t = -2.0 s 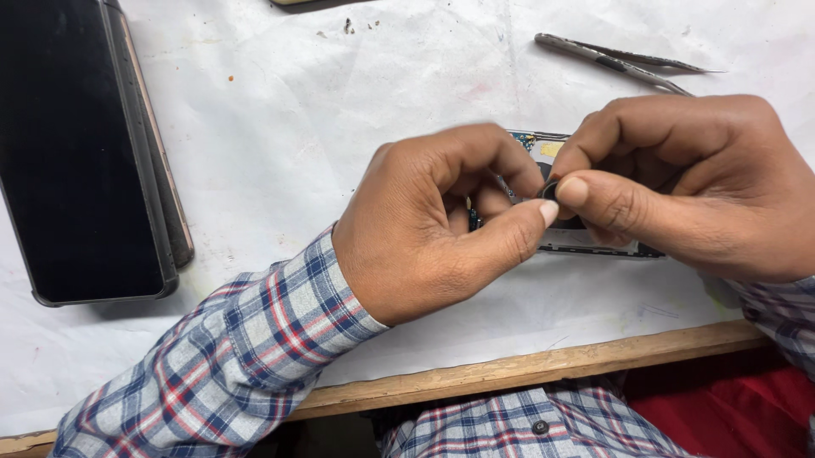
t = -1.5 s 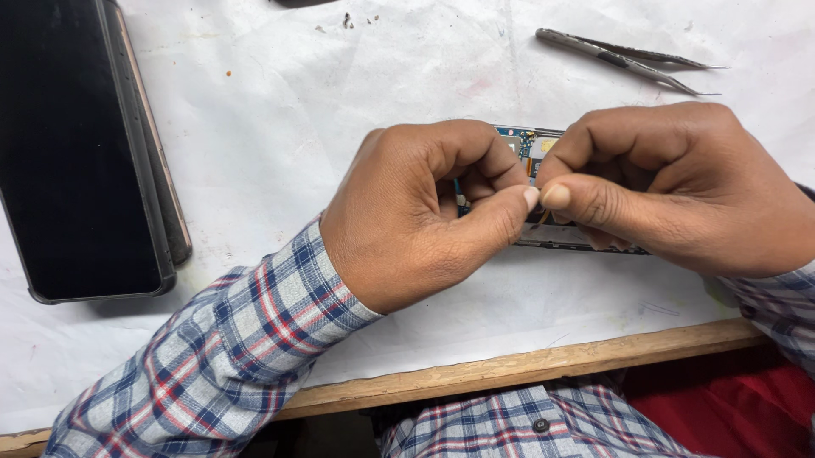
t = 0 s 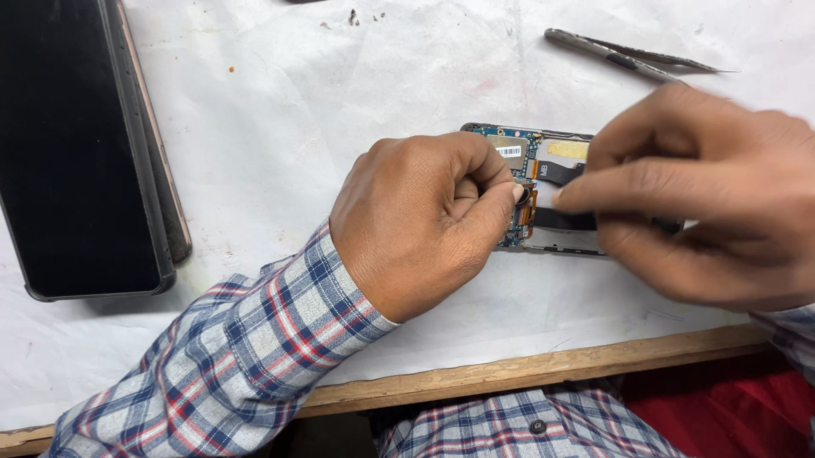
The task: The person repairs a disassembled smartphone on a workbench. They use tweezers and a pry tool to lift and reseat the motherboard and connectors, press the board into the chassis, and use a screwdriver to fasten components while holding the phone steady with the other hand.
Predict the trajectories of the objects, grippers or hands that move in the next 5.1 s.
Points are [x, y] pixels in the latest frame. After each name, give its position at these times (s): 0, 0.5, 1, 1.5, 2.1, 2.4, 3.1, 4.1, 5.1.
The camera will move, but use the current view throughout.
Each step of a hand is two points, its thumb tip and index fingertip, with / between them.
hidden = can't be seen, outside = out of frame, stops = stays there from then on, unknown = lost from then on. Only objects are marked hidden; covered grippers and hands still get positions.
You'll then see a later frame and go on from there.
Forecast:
small camera module with orange flex: [525, 195] [522, 191] [522, 194] [529, 193] [522, 191] [523, 193] [546, 200] stops
left hand: [506, 193]/[493, 209] [505, 183]/[495, 196] [510, 183]/[501, 190] [513, 186]/[507, 192] [507, 188]/[491, 171] [493, 183]/[480, 162] [492, 165]/[471, 158] [503, 159]/[470, 161] [407, 11]/outside
right hand: [614, 224]/[575, 194] [591, 251]/[546, 231] [568, 257]/[528, 233] [573, 257]/[531, 232] [605, 210]/[569, 172] [588, 222]/[550, 182] [696, 137]/[703, 79] [703, 110]/[701, 87] [705, 118]/[719, 71]

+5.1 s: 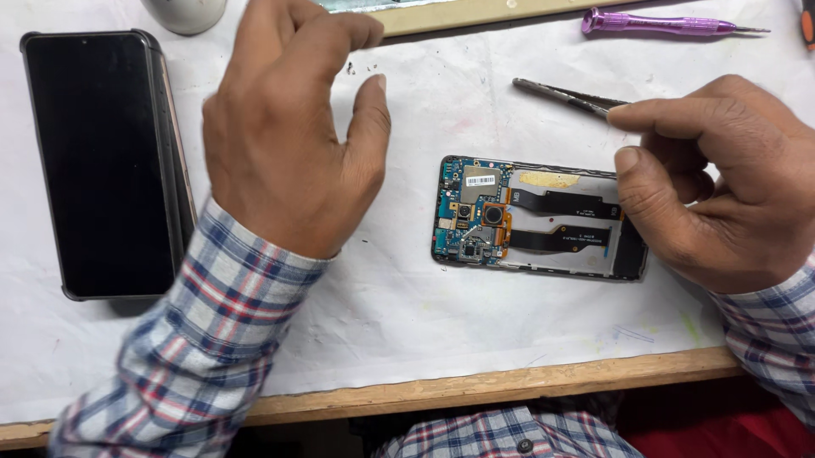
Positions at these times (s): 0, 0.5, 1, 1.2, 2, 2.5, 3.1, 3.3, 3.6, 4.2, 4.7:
narrow black plastic bracket: hidden hidden hidden [454, 82] [466, 178] [437, 190] [454, 182] [480, 175] [491, 171] [503, 204] [441, 206]
right hand: [624, 151]/[629, 115] [623, 154]/[625, 119] [624, 152]/[628, 121] [620, 151]/[624, 120] [613, 168]/[620, 127] [629, 161]/[632, 117] [627, 163]/[630, 126] [598, 189]/[590, 151] [560, 212]/[545, 180] [545, 186]/[549, 147] [515, 260]/[491, 160]

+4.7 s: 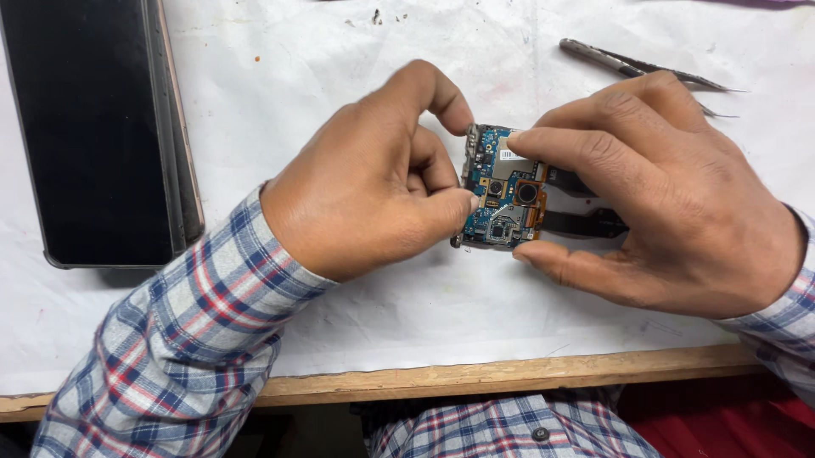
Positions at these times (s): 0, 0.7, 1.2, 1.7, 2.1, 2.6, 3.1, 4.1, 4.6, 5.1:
narrow black plastic bracket: [465, 184] [472, 184] [469, 185] [472, 184] [470, 183] [464, 179] [461, 179] [552, 193] [546, 186] [528, 184]
left hand: [448, 202]/[453, 130] [463, 234]/[482, 99] [453, 235]/[482, 110] [455, 238]/[484, 109] [452, 232]/[485, 107] [448, 228]/[480, 106] [448, 236]/[476, 107] [481, 237]/[471, 230] [473, 223]/[481, 215] [509, 213]/[508, 170]
right hand: [538, 245]/[525, 136] [533, 241]/[528, 118] [532, 240]/[526, 118] [532, 240]/[526, 122] [531, 243]/[525, 122] [531, 244]/[525, 121] [530, 244]/[527, 125] [585, 199]/[581, 160] [603, 164]/[595, 146] [584, 174]/[572, 150]

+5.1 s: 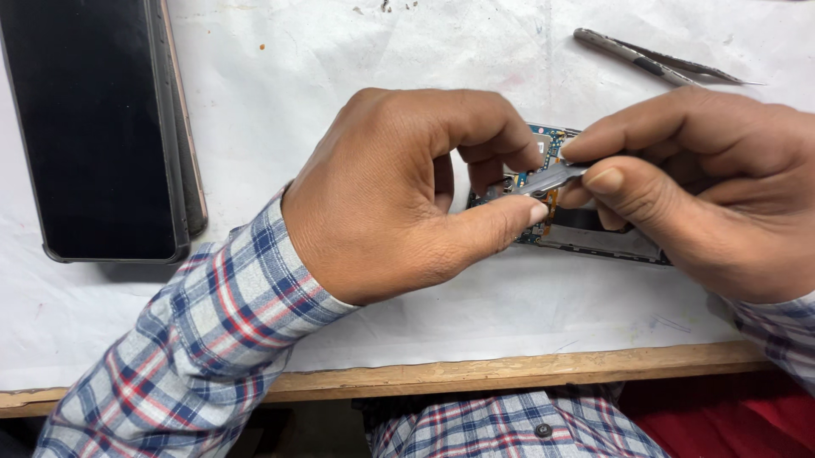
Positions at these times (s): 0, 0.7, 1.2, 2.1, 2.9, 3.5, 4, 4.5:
narrow black plastic bracket: [541, 182] [531, 183] [539, 194] [554, 138] [477, 176] [506, 184] [514, 194] [506, 185]
left hand: [526, 211]/[523, 167] [507, 195]/[513, 189] [509, 161]/[506, 179] [542, 164]/[538, 123] [455, 179]/[490, 112] [488, 195]/[521, 117] [508, 213]/[515, 156] [509, 195]/[519, 122]
right hand: [597, 172]/[585, 147] [583, 172]/[573, 150] [607, 165]/[598, 146] [545, 234]/[551, 209] [568, 189]/[584, 153] [529, 212]/[546, 116] [525, 190]/[532, 126] [734, 49]/[707, 57]

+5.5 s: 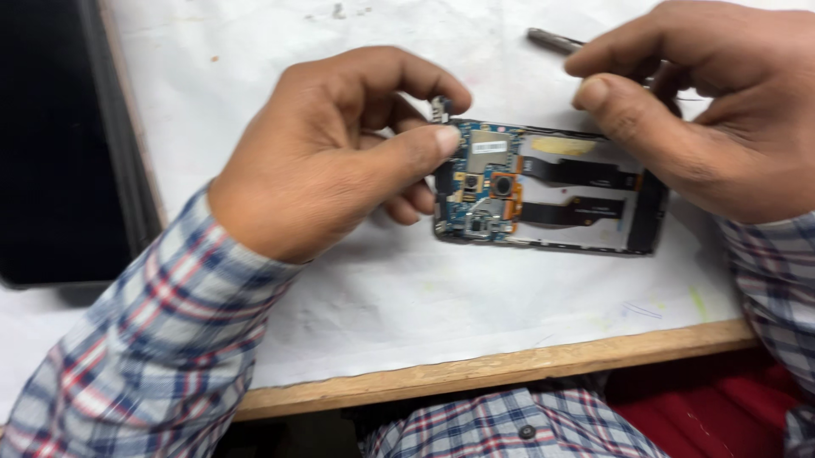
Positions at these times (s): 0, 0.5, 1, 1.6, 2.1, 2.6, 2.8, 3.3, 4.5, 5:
narrow black plastic bracket: [443, 168] [485, 148] [493, 191] [491, 186] [469, 108] [480, 117] [497, 149] [452, 148] [462, 133] [463, 160]
open smartphone chassis with blue motherboard: [551, 190] [551, 190] [551, 190] [551, 190] [551, 190] [551, 190] [551, 190] [551, 190] [548, 163] [552, 167]
left hand: [450, 137]/[457, 102] [459, 138]/[438, 117] [481, 182]/[472, 182] [489, 201]/[480, 179] [456, 107]/[468, 52] [489, 133]/[475, 97] [463, 138]/[473, 92] [416, 136]/[419, 93] [439, 113]/[424, 77] [416, 103]/[419, 68]
right hand: [586, 89]/[587, 62] [544, 184]/[542, 157] [532, 144]/[524, 125] [527, 147]/[519, 118] [536, 145]/[539, 63] [541, 149]/[535, 112] [528, 133]/[517, 91] [519, 116]/[522, 71] [484, 209]/[481, 80] [469, 230]/[474, 75]

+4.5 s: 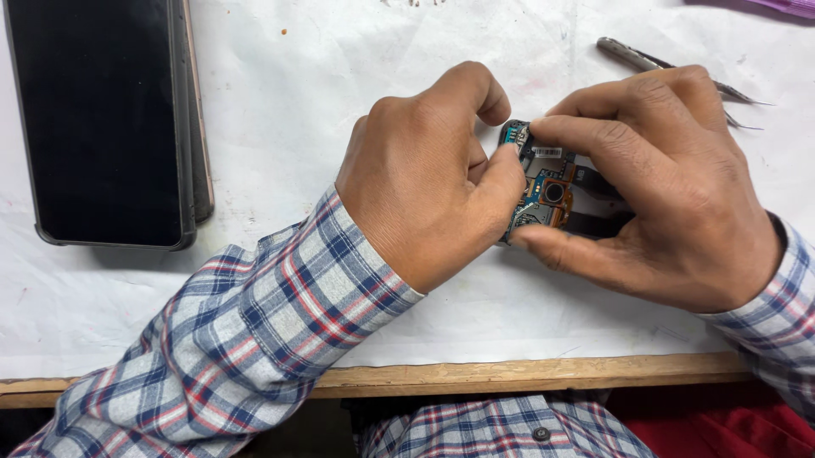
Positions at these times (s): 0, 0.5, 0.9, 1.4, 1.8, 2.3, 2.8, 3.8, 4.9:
narrow black plastic bracket: [522, 168] [519, 192] [534, 185] [523, 193] [523, 174] [524, 174] [524, 172] [519, 168] [525, 196]
open smartphone chassis with blue motherboard: [592, 201] [594, 205] [604, 209] [606, 213] [600, 218] [599, 218] [600, 216] [594, 215] [603, 222]
left hand: [505, 148]/[494, 114] [485, 137]/[491, 106] [491, 127]/[490, 95] [500, 132]/[492, 93] [500, 165]/[499, 140] [493, 173]/[497, 151] [497, 169]/[496, 145] [502, 173]/[495, 135] [500, 170]/[495, 136]
right hand: [529, 236]/[548, 125] [511, 253]/[542, 119] [524, 244]/[554, 117] [520, 243]/[541, 117] [515, 251]/[536, 124] [515, 246]/[535, 129] [517, 249]/[537, 126] [513, 249]/[533, 122] [516, 255]/[542, 129]

